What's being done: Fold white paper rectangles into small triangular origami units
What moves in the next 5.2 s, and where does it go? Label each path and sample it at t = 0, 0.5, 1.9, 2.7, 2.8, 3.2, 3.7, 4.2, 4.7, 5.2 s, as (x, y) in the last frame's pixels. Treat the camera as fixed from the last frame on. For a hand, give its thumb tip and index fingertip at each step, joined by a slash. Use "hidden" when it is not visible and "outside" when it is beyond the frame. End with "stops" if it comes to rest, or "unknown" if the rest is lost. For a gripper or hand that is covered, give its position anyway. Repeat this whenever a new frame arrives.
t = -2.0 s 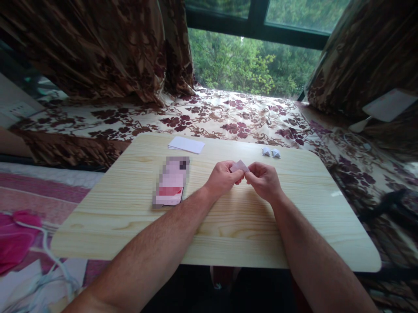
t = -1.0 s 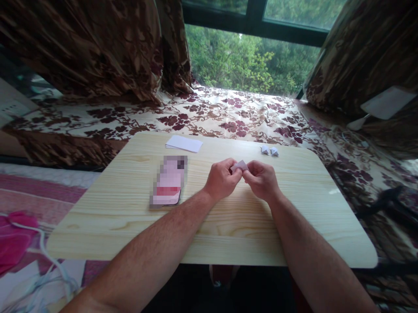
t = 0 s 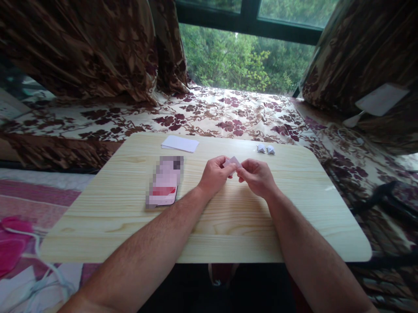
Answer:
small folded white paper: (234, 163) (231, 166) (234, 168) (238, 180) (239, 181) (238, 181) (238, 167) (237, 166) (235, 167) (235, 170)
left hand: (237, 164)/(235, 169) (236, 166)/(233, 169) (238, 167)/(236, 170) (239, 182)/(238, 181) (240, 184)/(239, 182) (241, 179)/(240, 181) (242, 173)/(241, 173) (243, 172)/(240, 173) (240, 168)/(238, 172) (239, 170)/(238, 173)
right hand: (235, 169)/(239, 173) (240, 170)/(239, 165) (240, 170)/(241, 169) (245, 176)/(244, 174) (246, 177)/(244, 175) (246, 183)/(243, 177) (243, 172)/(246, 170) stops

